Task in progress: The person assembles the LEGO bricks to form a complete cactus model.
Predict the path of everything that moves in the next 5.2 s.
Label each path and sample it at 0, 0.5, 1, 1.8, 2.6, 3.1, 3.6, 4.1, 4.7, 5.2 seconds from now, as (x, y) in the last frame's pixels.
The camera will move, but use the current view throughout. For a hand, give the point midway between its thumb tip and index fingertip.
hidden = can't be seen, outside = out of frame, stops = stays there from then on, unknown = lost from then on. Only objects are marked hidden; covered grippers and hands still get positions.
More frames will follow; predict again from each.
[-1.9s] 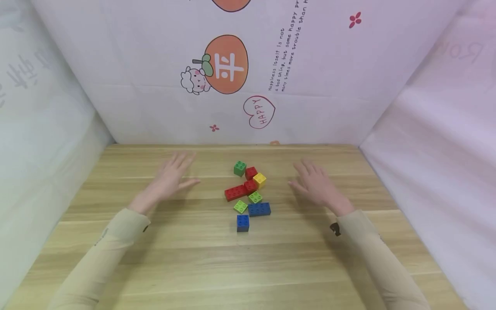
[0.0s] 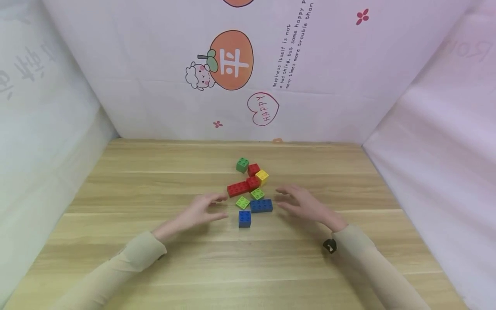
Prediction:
left hand: (233, 207) (239, 213) (245, 217) stops
right hand: (282, 198) (279, 201) (276, 203) (271, 207) (269, 209) (269, 209) (271, 208) (273, 206) (268, 209) (265, 211)

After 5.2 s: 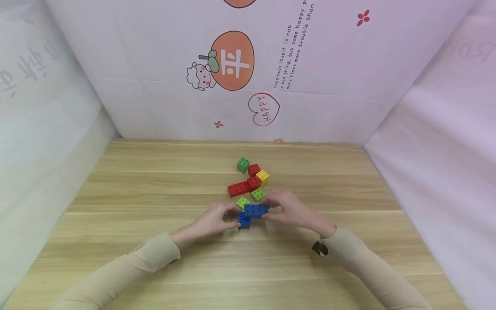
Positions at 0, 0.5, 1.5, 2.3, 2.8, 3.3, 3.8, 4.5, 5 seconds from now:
right hand: (265, 211) (262, 213) (260, 215) stops

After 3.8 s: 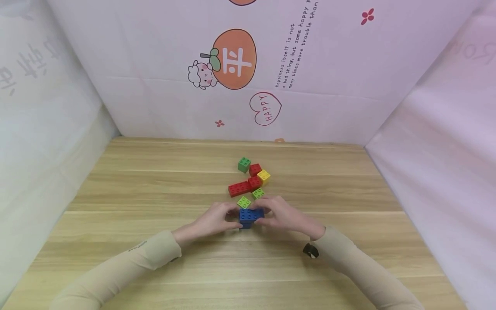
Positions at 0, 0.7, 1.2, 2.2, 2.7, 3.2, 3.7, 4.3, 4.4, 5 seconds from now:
left hand: (249, 220) (249, 221) (248, 221) (250, 222) (250, 223) (252, 202) (261, 197) (265, 197) (266, 197) (269, 199)
right hand: (256, 217) (256, 218) (258, 217) (263, 218) (265, 220) (267, 221) stops

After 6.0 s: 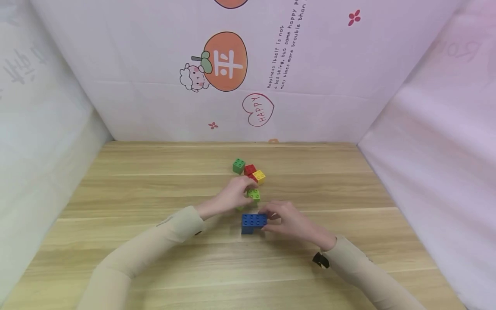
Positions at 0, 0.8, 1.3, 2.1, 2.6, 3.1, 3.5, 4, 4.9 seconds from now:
flat lime green square brick: (253, 195) (244, 201) (242, 208) (245, 213) stops
left hand: (260, 195) (250, 201) (248, 207) (251, 212) (254, 214) stops

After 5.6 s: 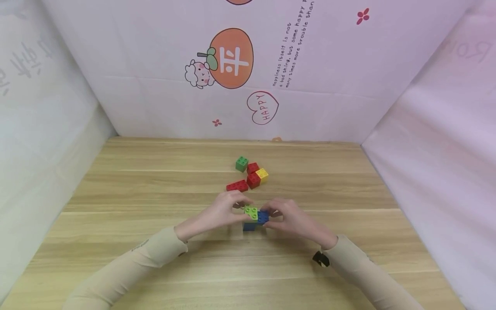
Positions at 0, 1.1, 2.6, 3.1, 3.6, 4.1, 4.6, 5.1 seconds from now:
left hand: (258, 212) (243, 185) (239, 188) (240, 189) (238, 188) (236, 189) (238, 193) (240, 196)

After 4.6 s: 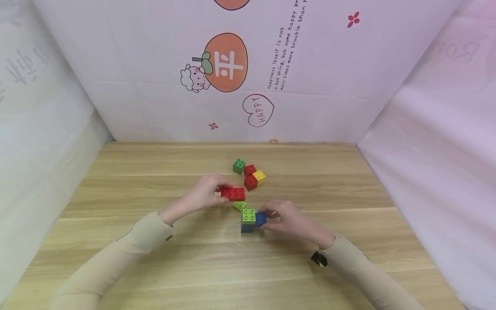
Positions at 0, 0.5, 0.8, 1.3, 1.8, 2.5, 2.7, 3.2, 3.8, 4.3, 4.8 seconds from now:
long red brick: (233, 195) (235, 196) (236, 199) (239, 204) (241, 207) (242, 211) stops
left hand: (235, 195) (237, 198) (238, 200) (242, 204) (244, 207) (245, 212) stops

